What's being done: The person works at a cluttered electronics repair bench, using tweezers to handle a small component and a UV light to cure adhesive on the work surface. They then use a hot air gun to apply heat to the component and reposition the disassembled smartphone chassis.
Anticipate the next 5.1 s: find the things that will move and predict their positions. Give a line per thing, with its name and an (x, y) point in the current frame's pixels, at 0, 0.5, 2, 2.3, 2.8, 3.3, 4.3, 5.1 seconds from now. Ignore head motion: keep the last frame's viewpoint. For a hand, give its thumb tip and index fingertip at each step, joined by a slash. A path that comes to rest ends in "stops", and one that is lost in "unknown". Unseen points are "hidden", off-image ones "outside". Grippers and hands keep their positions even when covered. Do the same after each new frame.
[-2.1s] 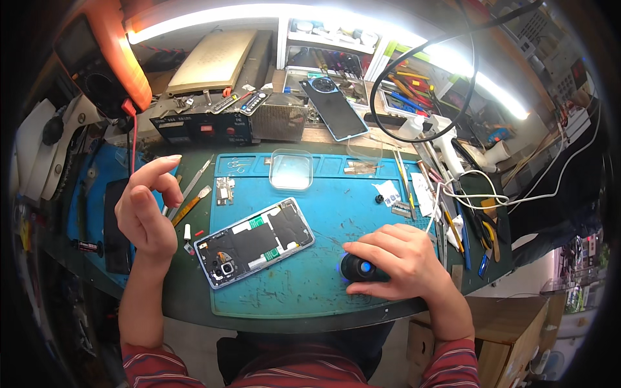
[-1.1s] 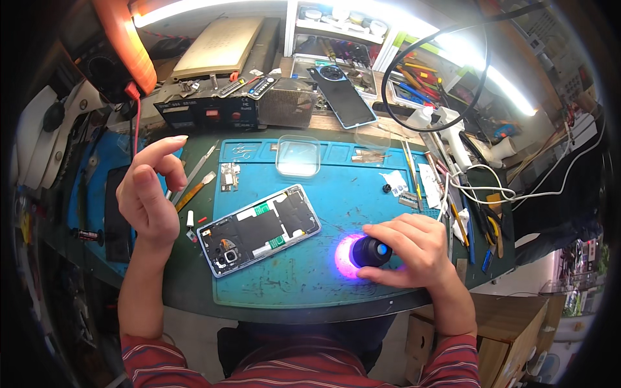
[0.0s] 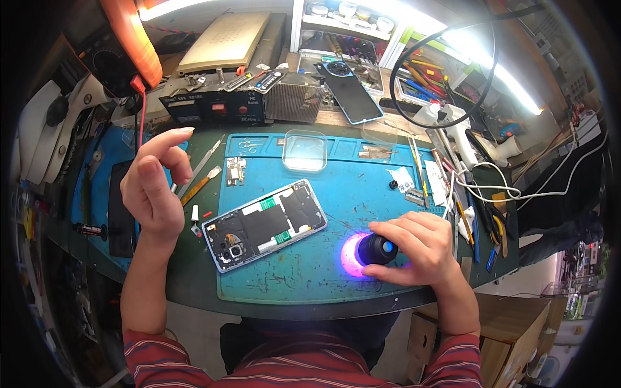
left hand: (144, 159)/(184, 131) (155, 156)/(190, 136) (351, 358)/(367, 356) (317, 300)/(316, 290) (313, 301)/(305, 293) (323, 315)/(302, 298) (329, 333)/(312, 292) (329, 313)/(324, 281)
right hand: (362, 260)/(374, 227) (362, 260)/(373, 227) (364, 259)/(374, 223) (364, 258)/(375, 222) (365, 253)/(378, 215) (365, 255)/(378, 217) (360, 263)/(370, 228) (359, 262)/(371, 225)

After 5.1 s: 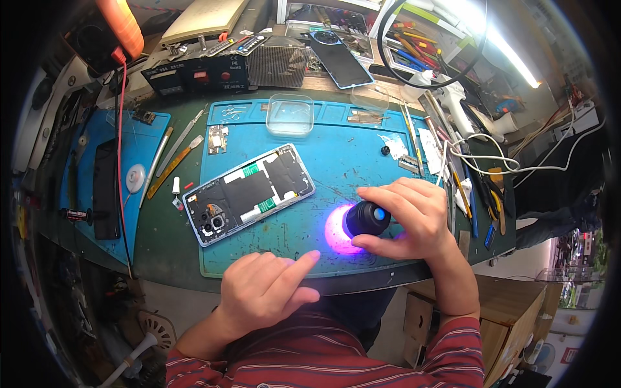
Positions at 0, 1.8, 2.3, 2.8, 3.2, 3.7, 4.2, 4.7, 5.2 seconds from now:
black UV flashlight: (366, 219) (366, 218) (365, 218) (365, 217) (366, 218) (436, 213) (452, 189) (447, 187) (444, 184)
right hand: (351, 233)/(363, 191) (350, 230)/(362, 191) (351, 230)/(361, 191) (351, 230)/(362, 191) (352, 230)/(365, 190) (416, 232)/(453, 206) (442, 200)/(468, 188) (439, 196)/(464, 186) (429, 193)/(461, 179)

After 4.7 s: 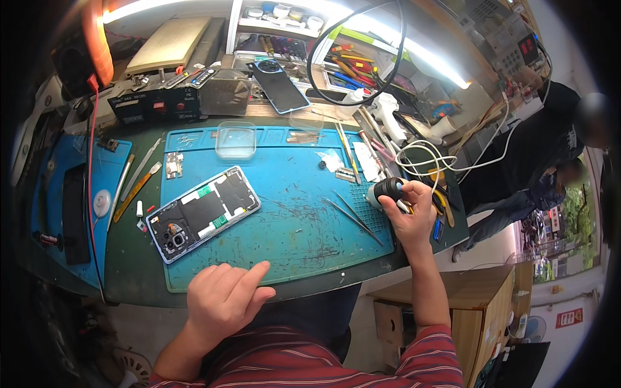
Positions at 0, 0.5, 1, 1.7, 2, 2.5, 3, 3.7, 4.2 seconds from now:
left hand: (276, 288)/(264, 265) (273, 285)/(267, 264) (283, 273)/(289, 237) (289, 291)/(287, 264) (241, 309)/(271, 266) (231, 334)/(179, 293) (194, 282)/(182, 262) (189, 283)/(181, 263) (194, 284)/(181, 254)
right hand: (379, 200)/(403, 187) (369, 199)/(398, 182) (356, 229)/(349, 211) (349, 238)/(349, 214) (244, 377)/(217, 363) (239, 310)/(233, 273) (412, 208)/(417, 203) (430, 216)/(432, 217) (410, 265)/(417, 240)

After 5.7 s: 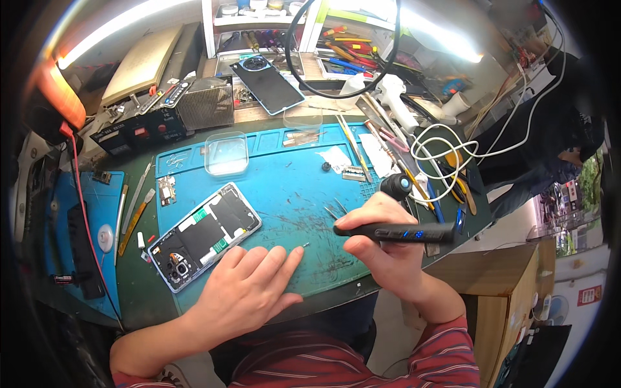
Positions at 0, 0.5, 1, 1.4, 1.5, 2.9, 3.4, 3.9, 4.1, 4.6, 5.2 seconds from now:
black pen-shaped electric tool: (396, 233) (379, 206) (381, 218) (380, 220) (385, 214) (383, 234) (358, 210) (346, 191) (343, 191) (341, 192) (338, 190)
right hand: (339, 245)/(339, 223) (367, 213)/(338, 221) (376, 214)/(354, 189) (378, 214)/(354, 192) (377, 218)/(361, 195) (299, 247)/(321, 239) (287, 236)/(306, 224) stops

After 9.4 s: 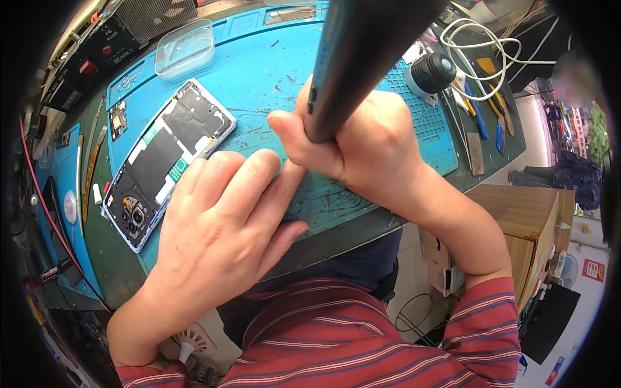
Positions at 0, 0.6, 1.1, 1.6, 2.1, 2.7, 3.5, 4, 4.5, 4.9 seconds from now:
black pen-shaped electric tool: (357, 62) (348, 63) (528, 154) (489, 161) (479, 140) (463, 145) (453, 117) stops
open smartphone chassis: (168, 161) (168, 161) (168, 161) (168, 161) (168, 161) (168, 161) (168, 161) (159, 169) (154, 177) (219, 140)
tiny phone component: hidden hidden (310, 148) (310, 148) (310, 148) (310, 148) hidden hidden (307, 123) (266, 95)
left hand: (278, 231)/(289, 166) (278, 230)/(291, 166) (283, 222)/(298, 157) (274, 223)/(286, 158) (273, 223)/(284, 159) (281, 220)/(296, 160) (278, 275)/(284, 257) (171, 239)/(111, 173) (160, 237)/(105, 152) (189, 180)/(169, 104)
right hand: (275, 122)/(309, 124) (274, 122)/(305, 123) (494, 168)/(473, 149) (499, 156)/(456, 175) (476, 142)/(469, 126) (461, 165)/(471, 145) (317, 152)/(324, 140) (331, 143)/(338, 135) (339, 134)/(314, 120) (305, 103)/(276, 84)

